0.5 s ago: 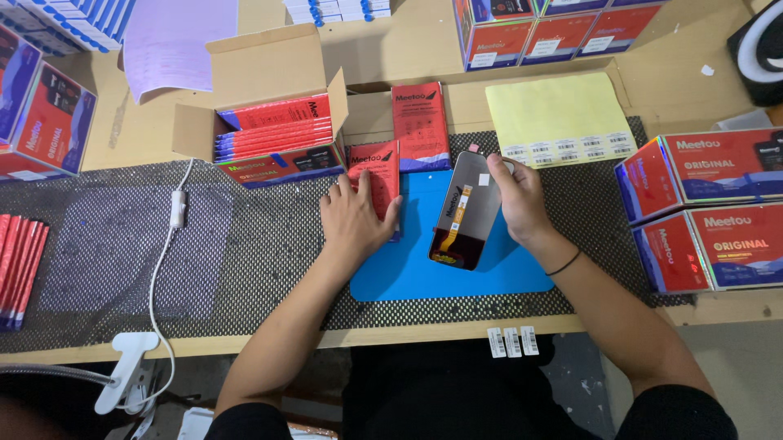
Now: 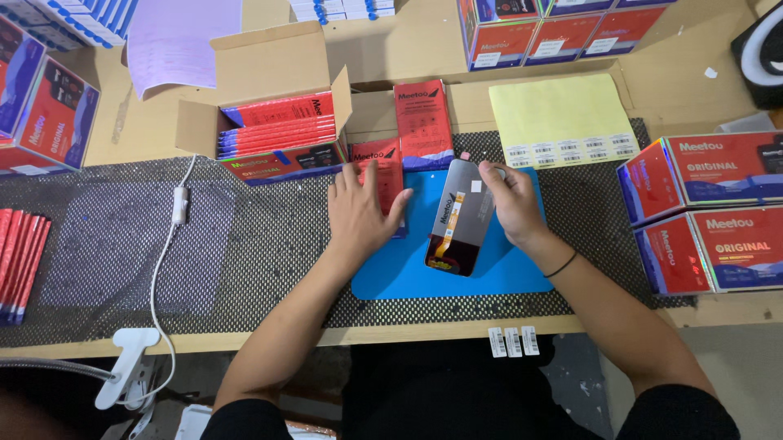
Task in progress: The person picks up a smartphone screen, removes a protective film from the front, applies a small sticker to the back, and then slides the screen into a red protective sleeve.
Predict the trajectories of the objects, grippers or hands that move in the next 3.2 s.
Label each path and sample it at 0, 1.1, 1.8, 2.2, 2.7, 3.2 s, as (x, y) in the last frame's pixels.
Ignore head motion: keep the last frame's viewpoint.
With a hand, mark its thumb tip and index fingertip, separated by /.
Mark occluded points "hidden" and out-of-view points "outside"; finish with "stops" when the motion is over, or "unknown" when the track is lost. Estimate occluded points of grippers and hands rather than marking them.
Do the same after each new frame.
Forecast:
smartphone screen with orange flex cable: (461, 218) (412, 169) (436, 139) stops
left hand: (410, 194)/(372, 165) (401, 185)/(402, 158) (447, 219)/(445, 211) (438, 221)/(443, 217) (416, 210)/(434, 215) (427, 214)/(437, 217)
right hand: (472, 157)/(478, 191) (446, 218)/(440, 211) (463, 196)/(453, 190) (465, 192)/(452, 182) (462, 202)/(453, 187) (459, 205)/(452, 191)

